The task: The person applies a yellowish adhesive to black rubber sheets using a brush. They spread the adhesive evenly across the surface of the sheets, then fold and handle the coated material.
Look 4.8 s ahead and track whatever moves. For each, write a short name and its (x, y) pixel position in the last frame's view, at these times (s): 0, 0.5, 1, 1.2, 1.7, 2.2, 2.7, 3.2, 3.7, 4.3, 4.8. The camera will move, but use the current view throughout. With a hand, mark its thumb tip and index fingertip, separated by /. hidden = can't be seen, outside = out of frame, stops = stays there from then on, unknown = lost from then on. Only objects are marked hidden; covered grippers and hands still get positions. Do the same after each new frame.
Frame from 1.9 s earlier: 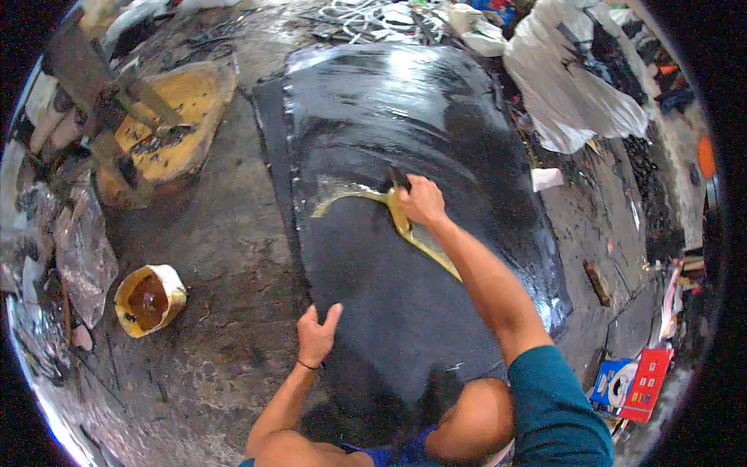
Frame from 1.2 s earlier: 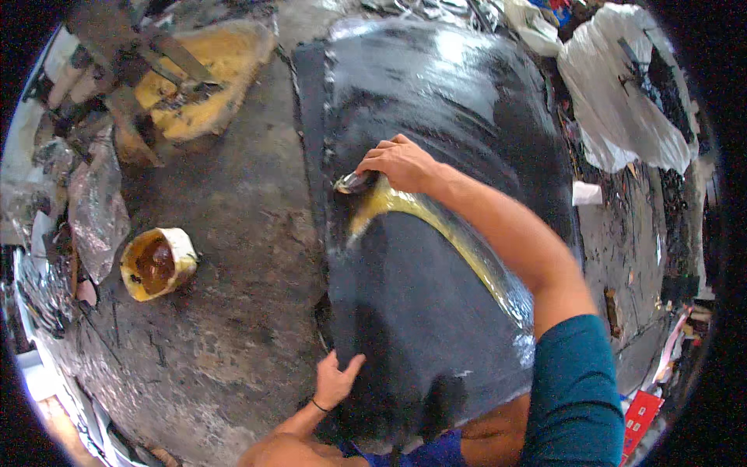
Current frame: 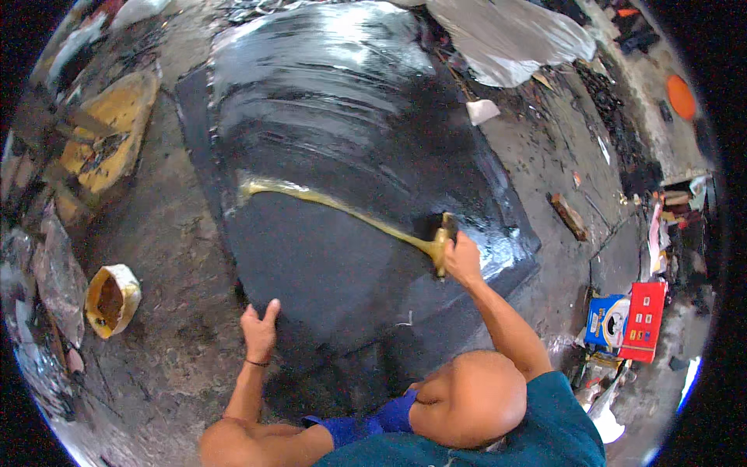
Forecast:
glue-coated black spreader: (445, 244) (229, 224) (307, 232) (439, 261) (537, 242) (493, 274) (494, 189) (389, 169) (257, 260) (414, 180) (505, 158)
glossy glue-coated black rubber sheet: (350, 181) (350, 181) (350, 181) (350, 181) (350, 181) (342, 174) (338, 142) (328, 128) (320, 119) (341, 146) (341, 146)
small thin white scrap: (406, 321) (406, 321) (406, 321) (406, 321) (406, 321) (406, 321) (406, 321) (406, 321) (406, 321) (394, 323) (385, 325)
left hand: (277, 302)/(273, 298) (295, 309)/(290, 310) (301, 343)/(299, 343) (293, 340)/(290, 345) (261, 304)/(260, 299) (275, 327)/(278, 324) (258, 235)/(252, 231) (277, 282)/(258, 278) (309, 295)/(309, 294) (406, 312)/(402, 299) (373, 319)/(375, 315)
right hand: (448, 237)/(455, 236) (261, 216)/(246, 218) (335, 215)/(313, 222) (451, 258)/(433, 259) (536, 250)/(533, 245) (498, 276)/(495, 274) (491, 192)/(490, 194) (392, 160)/(395, 159) (273, 230)/(259, 238) (433, 171)/(411, 177) (507, 166)/(505, 161)

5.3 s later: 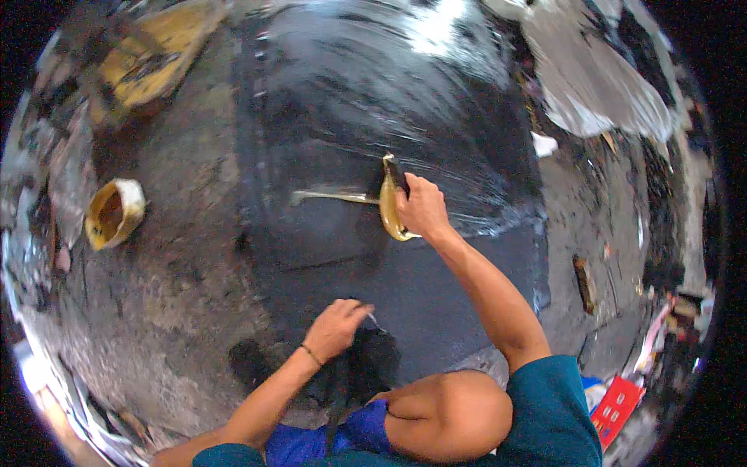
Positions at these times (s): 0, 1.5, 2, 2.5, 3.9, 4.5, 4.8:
glue-coated black spreader: (394, 195) (302, 258) (497, 254) (477, 370) (415, 287) (451, 332) (451, 332)
glossy glue-coated black rubber sheet: (391, 123) (391, 123) (391, 123) (391, 123) (388, 99) (392, 92) (400, 92)
small thin white scrap: (373, 319) (225, 261) hidden hidden hidden hidden hidden
left hand: (357, 322)/(371, 310) (226, 273)/(226, 270) (263, 252)/(256, 242) (258, 246)/(255, 234) (257, 254)/(257, 250) (264, 256)/(273, 256) (272, 259)/(281, 252)
right hand: (402, 188)/(406, 182) (317, 254)/(309, 253) (511, 255)/(492, 248) (490, 368)/(489, 354) (417, 286)/(420, 261) (523, 213)/(521, 216) (546, 208)/(536, 213)

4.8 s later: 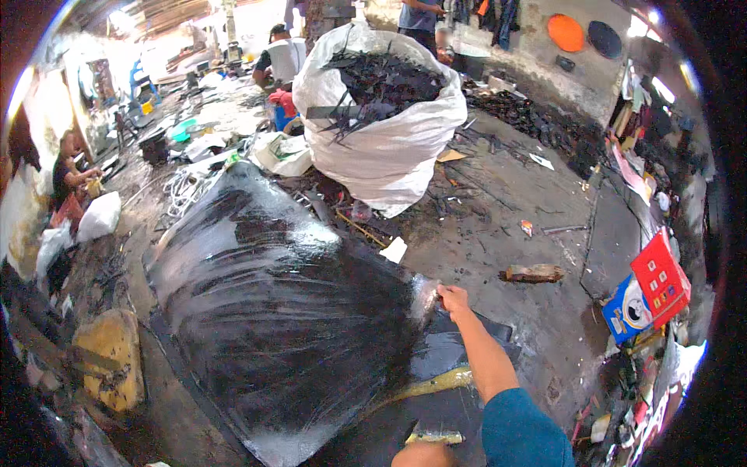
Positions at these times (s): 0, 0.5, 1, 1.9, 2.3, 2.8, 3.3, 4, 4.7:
glossy glue-coated black rubber sheet: (280, 309) (220, 273) (335, 141) hidden (628, 69) (590, 75) (558, 79) (545, 95) (540, 129)
left hand: outside (38, 330)/(52, 329) unknown
right hand: (438, 285)/(437, 293) (355, 111)/(363, 123) unknown

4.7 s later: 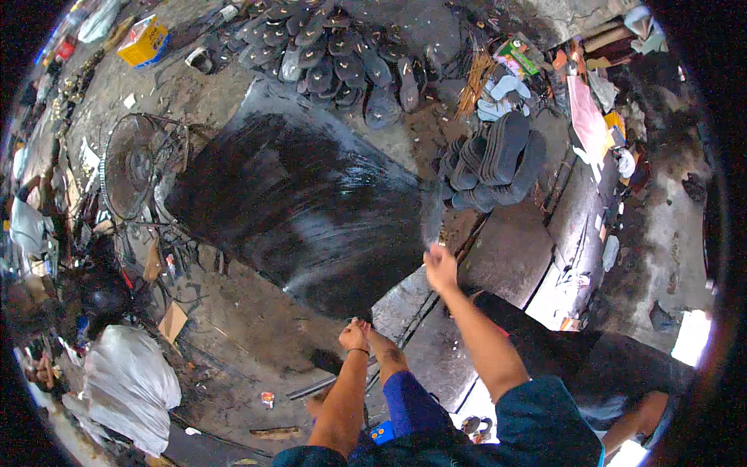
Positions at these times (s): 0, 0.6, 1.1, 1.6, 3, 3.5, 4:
glossy glue-coated black rubber sheet: (309, 204) (229, 274) (229, 274) hidden hidden hidden hidden
white plastic glue tub: outside outside outside outside outside outside (218, 452)
left hand: (354, 317)/(358, 320) (230, 437)/(227, 432) outside outside (209, 462)/(213, 459) (212, 440)/(215, 437) (215, 444)/(222, 440)
right hand: (424, 253)/(432, 245) (284, 371)/(286, 354) (238, 332)/(242, 319) (128, 459)/(126, 454) outside outside (226, 458)/(228, 455)

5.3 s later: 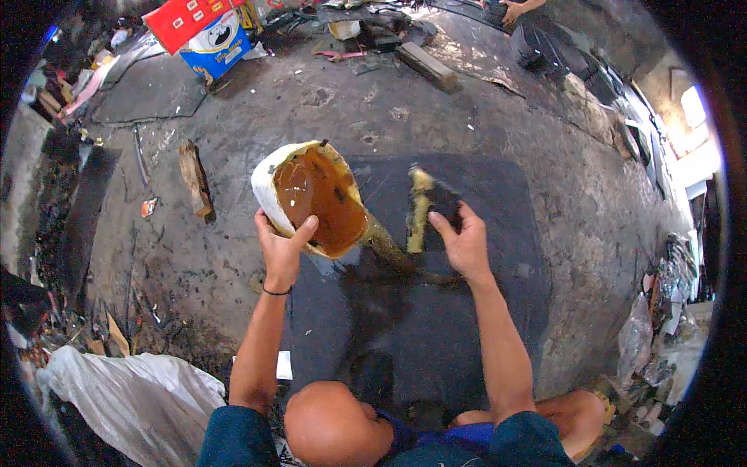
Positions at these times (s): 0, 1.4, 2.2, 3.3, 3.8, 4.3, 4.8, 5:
glue-coated black spreader: (432, 210) (321, 198) (553, 324) (523, 247) (514, 167) (485, 215) (554, 376) (535, 384)
white plastic glue tub: (310, 198) (201, 244) (208, 269) stops
left hand: (312, 218)/(278, 201) (181, 258)/(192, 249) (303, 174)/(305, 170) (333, 129)/(324, 117) (334, 132)/(327, 120) (330, 130)/(323, 119) stops
right hand: (435, 214)/(440, 202) (332, 192)/(322, 191) (555, 344)/(561, 331) (529, 247)/(530, 259) (519, 172)/(524, 174) (506, 234)/(494, 223) (545, 384)/(553, 378) (540, 384)/(538, 395)

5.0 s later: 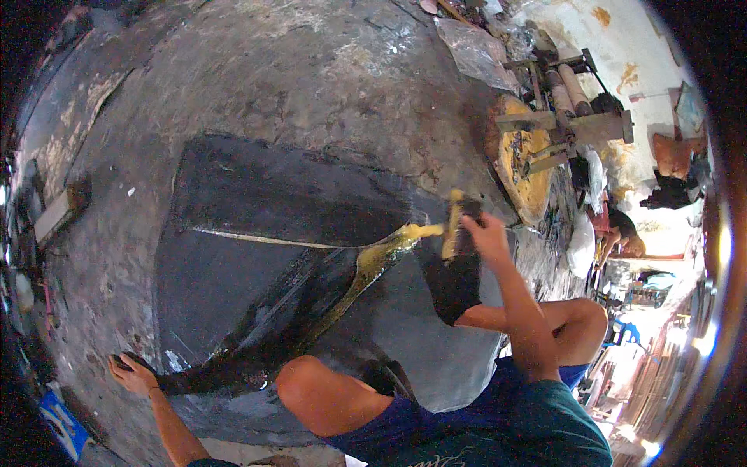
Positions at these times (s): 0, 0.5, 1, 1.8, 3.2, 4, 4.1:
glue-coated black spreader: (461, 225) (312, 184) (264, 192) (197, 217) (166, 235) (179, 295) (178, 328)
left hand: (121, 354)/(110, 356) (125, 355)/(114, 358) (125, 356)/(114, 357) (125, 352)/(113, 354) (301, 458)/(298, 456) (300, 427)/(295, 423) (305, 429)/(299, 424)
right hand: (465, 220)/(473, 220) (311, 172)/(324, 169) (288, 178)/(269, 182) (195, 220)/(198, 204) (184, 224)/(172, 219) (168, 294)/(170, 279) (166, 327)/(165, 313)

